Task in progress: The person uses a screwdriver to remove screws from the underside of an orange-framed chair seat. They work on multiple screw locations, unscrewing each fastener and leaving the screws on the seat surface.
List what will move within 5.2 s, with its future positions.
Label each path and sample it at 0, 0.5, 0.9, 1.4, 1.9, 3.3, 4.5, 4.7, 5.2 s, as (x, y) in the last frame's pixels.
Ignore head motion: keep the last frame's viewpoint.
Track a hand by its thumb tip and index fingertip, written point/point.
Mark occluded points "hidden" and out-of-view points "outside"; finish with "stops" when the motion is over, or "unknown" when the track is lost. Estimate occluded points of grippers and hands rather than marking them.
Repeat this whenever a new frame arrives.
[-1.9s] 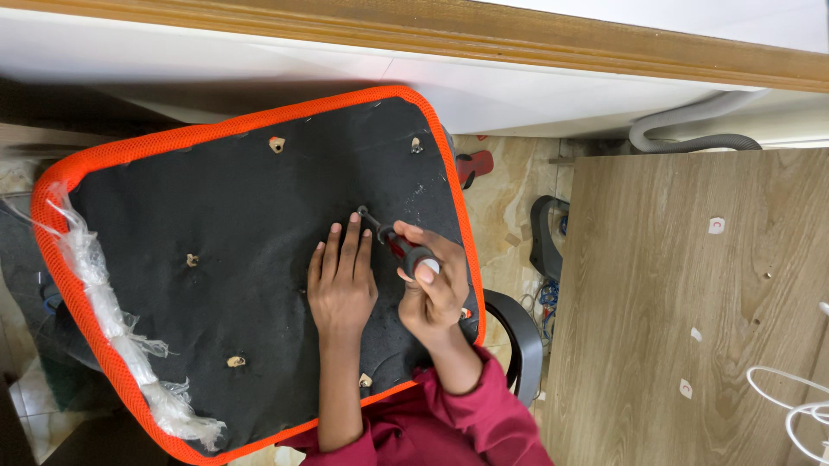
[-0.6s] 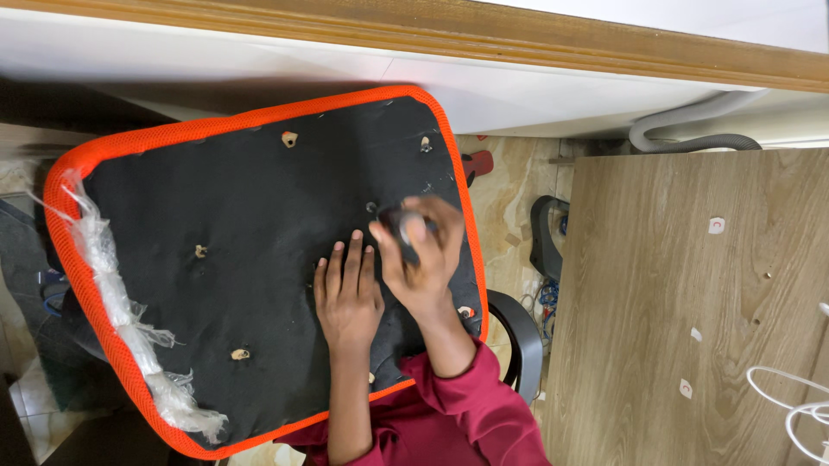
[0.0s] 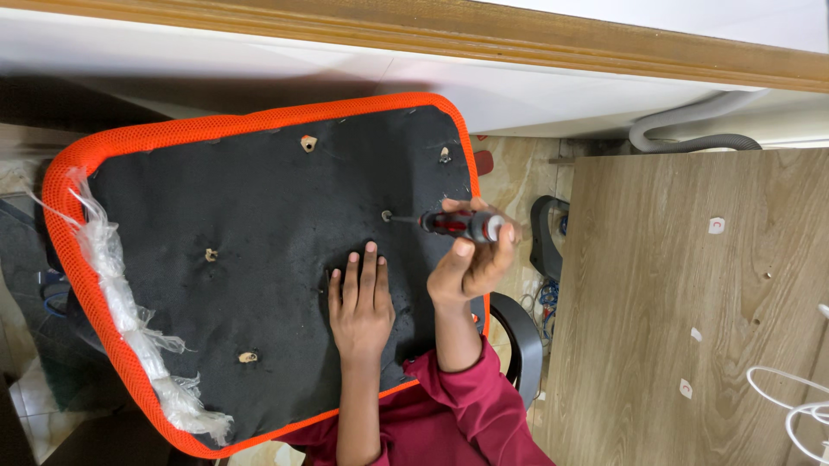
red and black screwdriver: (453, 224) (444, 252) (429, 246) (434, 215) (425, 222) (435, 211) (420, 230) (417, 230) (407, 226)
right hand: (457, 247)/(509, 230) (426, 266)/(493, 272) (409, 259)/(471, 261) (405, 220)/(450, 197) (396, 224)/(438, 201) (408, 228)/(456, 196) (408, 239)/(430, 205) (388, 239)/(417, 196) (380, 230)/(419, 197)

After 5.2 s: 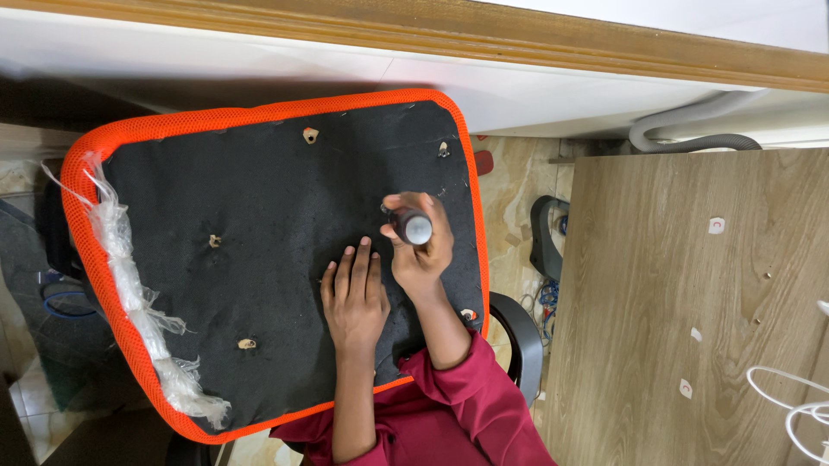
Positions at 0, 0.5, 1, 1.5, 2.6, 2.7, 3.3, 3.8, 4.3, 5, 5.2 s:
red and black screwdriver: (409, 224) (410, 222) (412, 226) (413, 216) (394, 246) (411, 233) (415, 234) (439, 248) (433, 247) (441, 248) (439, 250)
left hand: (372, 273)/(374, 257) (372, 273)/(373, 257) (373, 273)/(374, 257) (373, 276)/(374, 259) (371, 274)/(372, 260) (372, 275)/(372, 259) (417, 249)/(392, 235) (460, 245)/(477, 231) (453, 242)/(447, 216) (454, 254)/(470, 234) (455, 249)/(469, 232)
right hand: (383, 228)/(421, 195) (382, 220)/(406, 197) (388, 228)/(426, 202) (391, 221)/(407, 204) (389, 224)/(385, 210) (393, 224)/(387, 205) (392, 227)/(385, 210) (400, 228)/(396, 214) (398, 224)/(388, 210) (407, 224)/(383, 212) (408, 221)/(383, 208)

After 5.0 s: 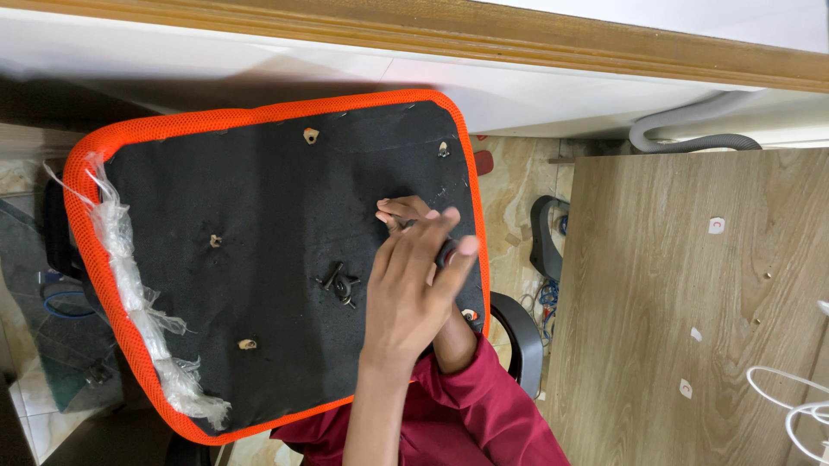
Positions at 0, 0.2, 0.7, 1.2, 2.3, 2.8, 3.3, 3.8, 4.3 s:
red and black screwdriver: (438, 247) (437, 250) (442, 261) (444, 266) (435, 266) (436, 259) (427, 291) (375, 255) (389, 309)
orange-edged chair seat with black underside: (281, 258) (281, 258) (275, 263) (273, 267) (280, 265) (283, 263) (287, 274) (284, 262) (287, 268)
left hand: (451, 253)/(466, 233) (452, 249)/(465, 232) (489, 254)/(473, 243) (470, 255)/(487, 250) (451, 254)/(466, 244) (463, 252)/(457, 236) (455, 285)/(465, 281) (418, 250)/(400, 229) (431, 292)/(393, 290)
right hand: (405, 224)/(380, 211) (405, 220)/(380, 208) (417, 238)/(376, 212) (422, 216)/(391, 206) (406, 221)/(386, 212) (436, 235)/(393, 208) (398, 245)/(390, 225) (381, 225)/(382, 206) (390, 222)/(395, 211)

